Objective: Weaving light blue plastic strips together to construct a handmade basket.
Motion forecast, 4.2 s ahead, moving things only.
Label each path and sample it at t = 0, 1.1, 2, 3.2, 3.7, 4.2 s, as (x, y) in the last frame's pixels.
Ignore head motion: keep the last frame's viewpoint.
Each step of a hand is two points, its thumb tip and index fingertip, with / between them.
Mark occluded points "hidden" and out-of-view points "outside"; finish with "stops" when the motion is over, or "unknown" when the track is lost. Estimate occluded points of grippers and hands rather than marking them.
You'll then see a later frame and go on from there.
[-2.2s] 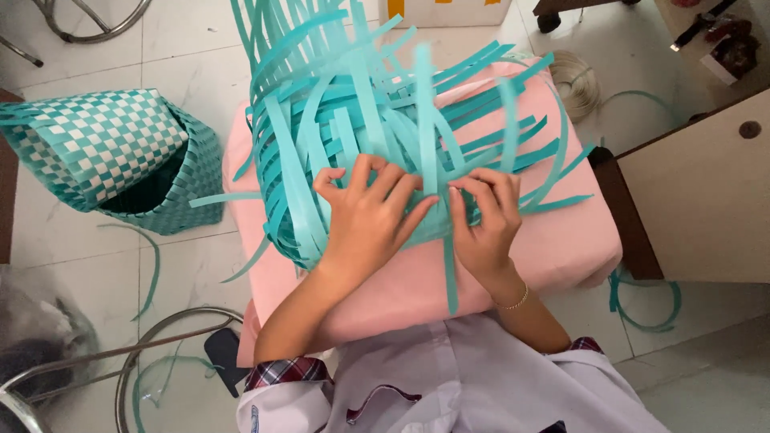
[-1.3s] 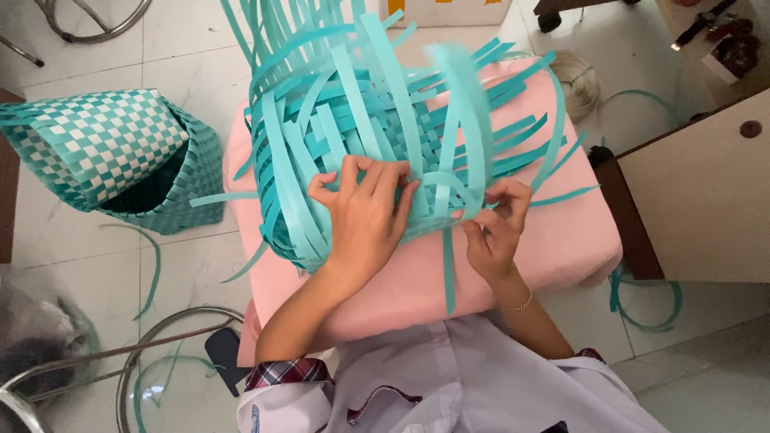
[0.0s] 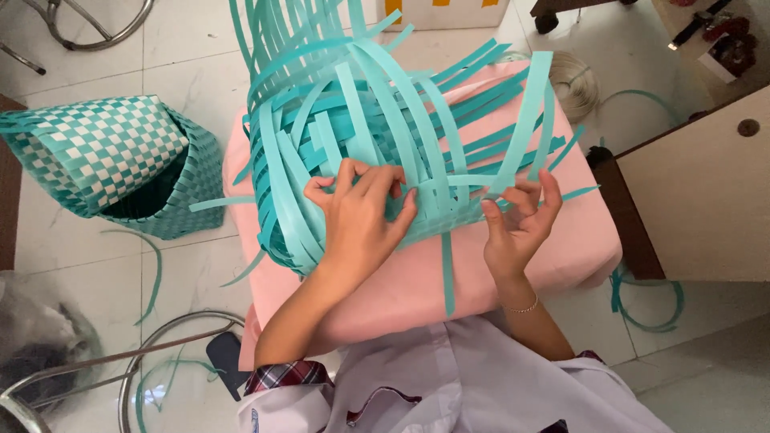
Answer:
left hand: (408, 188)/(403, 186) (422, 199)/(420, 194) (405, 181)/(405, 180) (403, 175)/(400, 175) (401, 171)/(397, 167) (410, 171)/(398, 158)
right hand: (486, 198)/(546, 173) (486, 194)/(483, 172) (505, 184)/(492, 177) (488, 192)/(479, 183) (483, 194)/(460, 187) (415, 252)/(424, 217)

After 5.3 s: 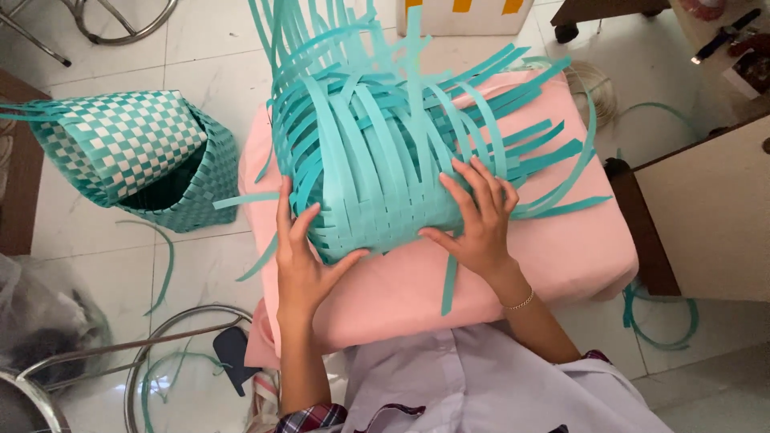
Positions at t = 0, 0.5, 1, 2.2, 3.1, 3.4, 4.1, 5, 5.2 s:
partly woven light blue basket: (385, 150) (387, 150) (392, 152) (407, 165) (390, 160) stops
left hand: (366, 242)/(315, 203) (342, 234)/(315, 217) (329, 236)/(333, 240) (382, 285)/(383, 289) (375, 248)/(364, 239) (369, 240)/(357, 234) (378, 233)/(341, 216) (362, 213)/(365, 196) (363, 219)/(368, 218)
right hand: (413, 229)/(439, 178) (412, 236)/(441, 191) (422, 242)/(451, 215) (463, 257)/(500, 243) (409, 267)/(415, 250) (397, 260)/(396, 238) (395, 261)/(390, 250) stops

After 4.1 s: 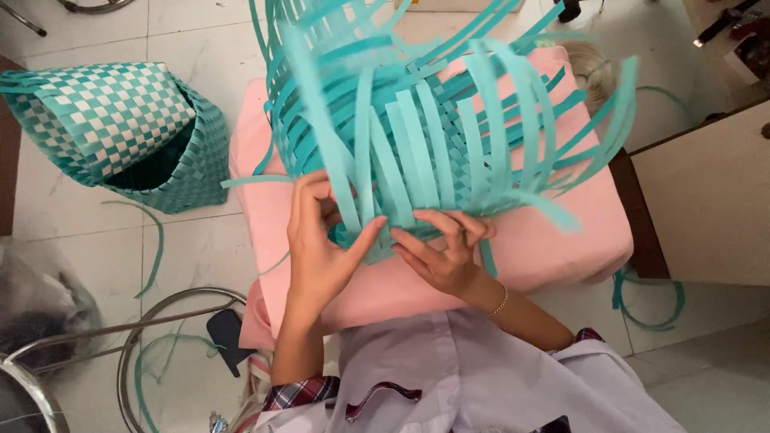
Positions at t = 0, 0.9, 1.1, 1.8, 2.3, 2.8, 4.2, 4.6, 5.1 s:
left hand: (381, 216)/(343, 198) (364, 195)/(369, 177) (366, 202)/(371, 200) (395, 209)/(384, 222) (403, 228)/(400, 220) (426, 223)/(388, 177) (445, 225)/(402, 184) (440, 225)/(374, 182) (426, 209)/(426, 190)
right hand: (396, 246)/(391, 234) (397, 242)/(390, 237) (401, 243)/(394, 236) (419, 235)/(394, 235) (416, 246)/(412, 255) (415, 254)/(407, 256) (420, 275)/(424, 273) (409, 275)/(416, 263) (468, 233)/(479, 217)

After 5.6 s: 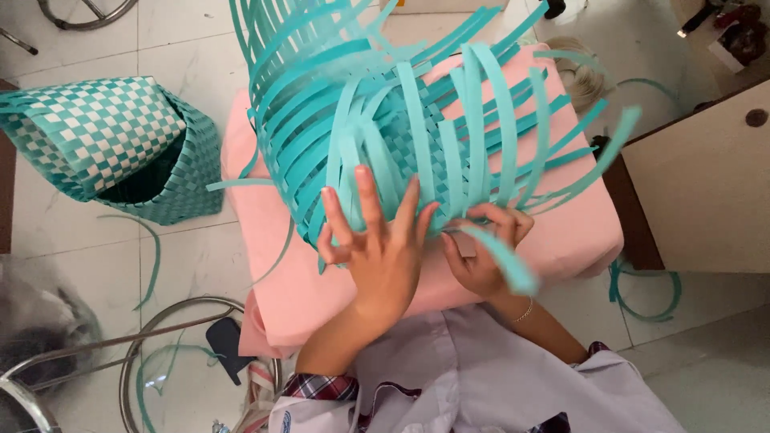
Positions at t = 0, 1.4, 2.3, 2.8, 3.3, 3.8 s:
left hand: (432, 198)/(416, 184) (442, 221)/(446, 222) (436, 207)/(424, 211) (471, 204)/(452, 123) (470, 205)/(440, 139) (463, 222)/(444, 192)
right hand: (446, 232)/(452, 223) (443, 225)/(453, 230) (460, 234)/(476, 227) (459, 233)/(476, 222) (465, 223)/(471, 221) (463, 218)/(465, 230)

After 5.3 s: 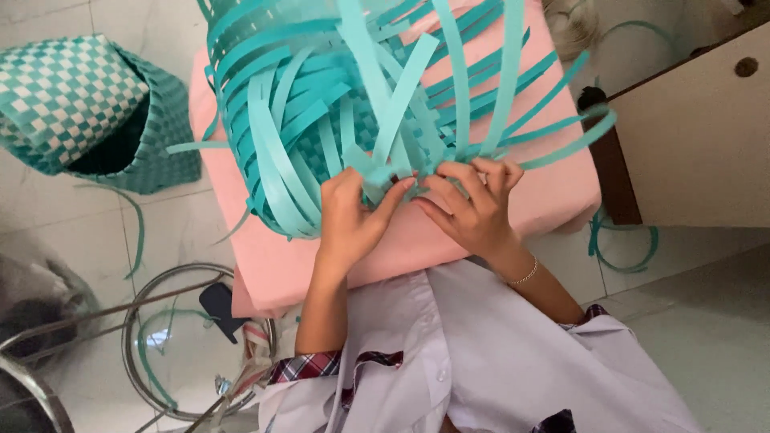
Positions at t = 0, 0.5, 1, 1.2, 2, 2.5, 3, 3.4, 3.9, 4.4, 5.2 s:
partly woven light blue basket: (343, 111) (340, 112) (342, 106) (336, 107) (322, 127) (320, 114) stops
left hand: (415, 183)/(385, 197) (395, 180)/(373, 192) (430, 163)/(388, 117) (422, 161)/(376, 102) (410, 170)/(359, 130) (391, 165)/(320, 125) (393, 157)/(302, 120) (400, 148)/(338, 199) (421, 136)/(409, 124) (412, 141)/(407, 164) (477, 155)/(439, 113)
right hand: (416, 200)/(428, 182) (420, 193)/(423, 181) (439, 189)/(448, 175) (437, 188)/(442, 166) (429, 181)/(431, 174) (431, 179)/(451, 141) (440, 176)/(460, 119) (436, 174)/(462, 122) (442, 172)/(476, 127) (452, 169)/(465, 158) (449, 162)/(454, 157)

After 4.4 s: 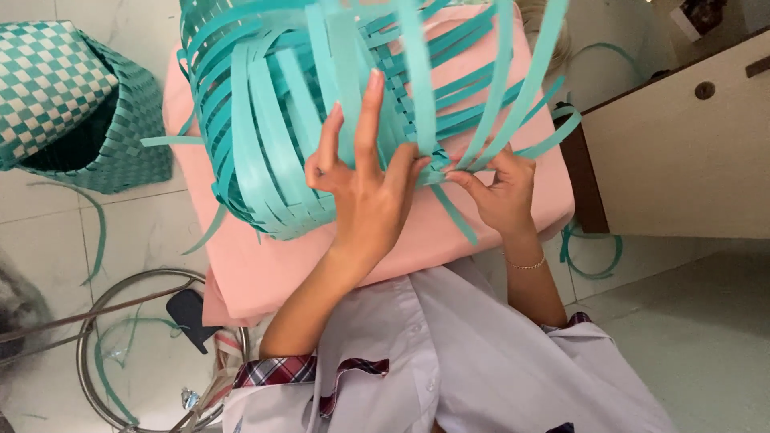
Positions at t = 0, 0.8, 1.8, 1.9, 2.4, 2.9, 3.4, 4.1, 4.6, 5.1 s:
left hand: (413, 145)/(405, 169) (475, 162)/(440, 119) (390, 157)/(456, 119) (385, 157)/(447, 114) (442, 155)/(441, 88) (427, 148)/(489, 127) (443, 167)/(437, 195) (454, 94)/(470, 79) (404, 148)/(416, 189) (394, 177)/(401, 195)
right hand: (445, 175)/(458, 164) (442, 167)/(448, 163) (441, 169)/(445, 167) (438, 167)/(442, 163) (433, 172)/(455, 174) (455, 198)/(476, 199) (462, 181)/(487, 192) (440, 184)/(466, 188) (444, 181)/(456, 179) (437, 185)/(462, 192)

